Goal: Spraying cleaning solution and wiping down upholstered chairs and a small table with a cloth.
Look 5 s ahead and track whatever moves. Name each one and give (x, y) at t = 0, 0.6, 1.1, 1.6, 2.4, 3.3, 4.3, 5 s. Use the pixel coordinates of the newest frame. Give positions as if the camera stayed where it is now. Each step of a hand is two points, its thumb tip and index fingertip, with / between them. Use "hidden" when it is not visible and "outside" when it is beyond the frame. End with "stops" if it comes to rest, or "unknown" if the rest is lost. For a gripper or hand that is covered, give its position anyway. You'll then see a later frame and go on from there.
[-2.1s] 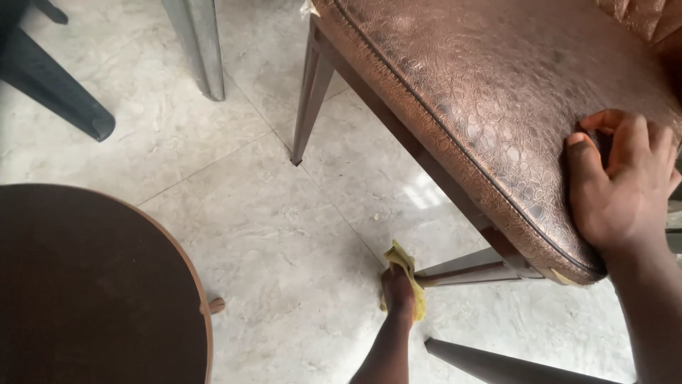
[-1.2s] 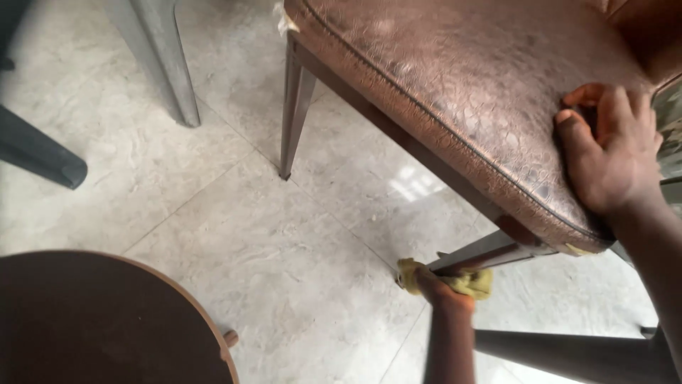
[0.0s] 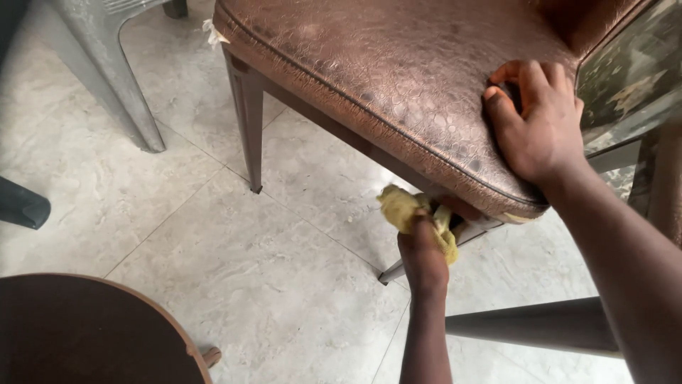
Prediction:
yellow cleaning cloth: (417, 218) (379, 254) (369, 267) (414, 219) (518, 84) (416, 124) (523, 55) (442, 234)
left hand: (426, 213)/(435, 207) (385, 252)/(383, 242) (378, 262)/(382, 252) (428, 223)/(419, 204) (590, 18)/outside (349, 69)/(343, 50) (355, 69)/(351, 41) (499, 99)/(489, 69)
right hand: (491, 96)/(502, 81) (481, 101)/(491, 86) (476, 101)/(486, 85) (491, 94)/(499, 80) (612, 61)/(570, 40) (411, 131)/(403, 77) (564, 56)/(542, 64) (431, 228)/(441, 206)

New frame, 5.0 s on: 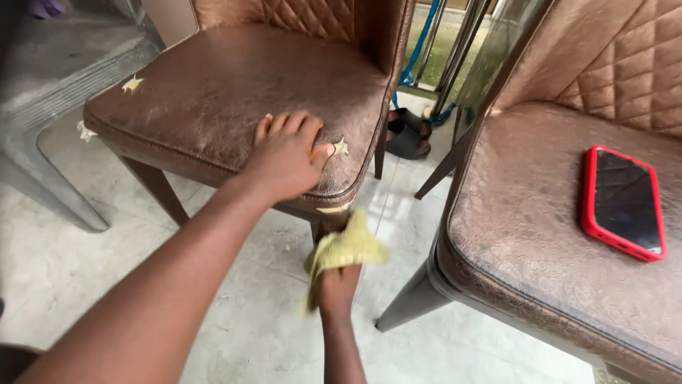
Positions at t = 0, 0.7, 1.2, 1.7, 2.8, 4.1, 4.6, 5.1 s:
yellow cleaning cloth: (343, 252) (340, 242) (326, 283) (318, 275) (332, 188) (234, 30) (314, 42) (160, 50)
left hand: (324, 145)/(315, 124) (332, 145)/(324, 123) (328, 146)/(321, 123) (328, 142)/(319, 121) (297, 117)/(289, 141) (129, 116)/(124, 64) (135, 119)/(129, 69) (142, 131)/(119, 80)
right hand: (330, 249)/(340, 229) (374, 204)/(357, 197) (353, 265)/(339, 263) (339, 258)/(321, 253) (369, 53)/(342, 98) (208, 58)/(203, 31) (284, 29)/(311, 21) (129, 75)/(125, 47)

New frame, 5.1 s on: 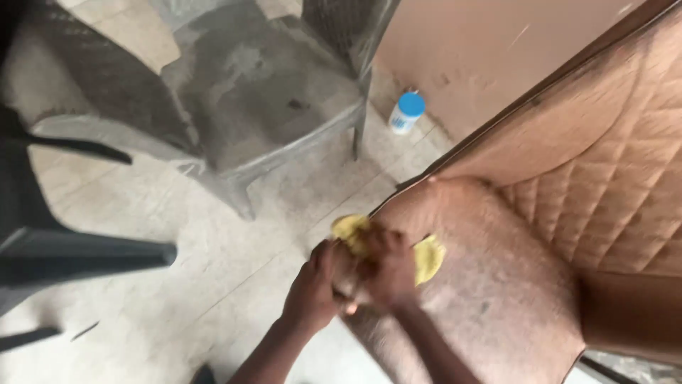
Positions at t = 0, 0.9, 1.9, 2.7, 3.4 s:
yellow cleaning cloth: (389, 245) (331, 264) (309, 261) (313, 277) (427, 265)
left hand: (351, 313)/(339, 240) (331, 266)/(325, 255) (307, 271)/(309, 260) (286, 273)/(305, 259) (354, 308)/(366, 230)
right hand: (354, 254)/(358, 223) (374, 216)/(383, 212) (367, 215)/(377, 217) (363, 216)/(367, 201) (418, 297)/(408, 270)

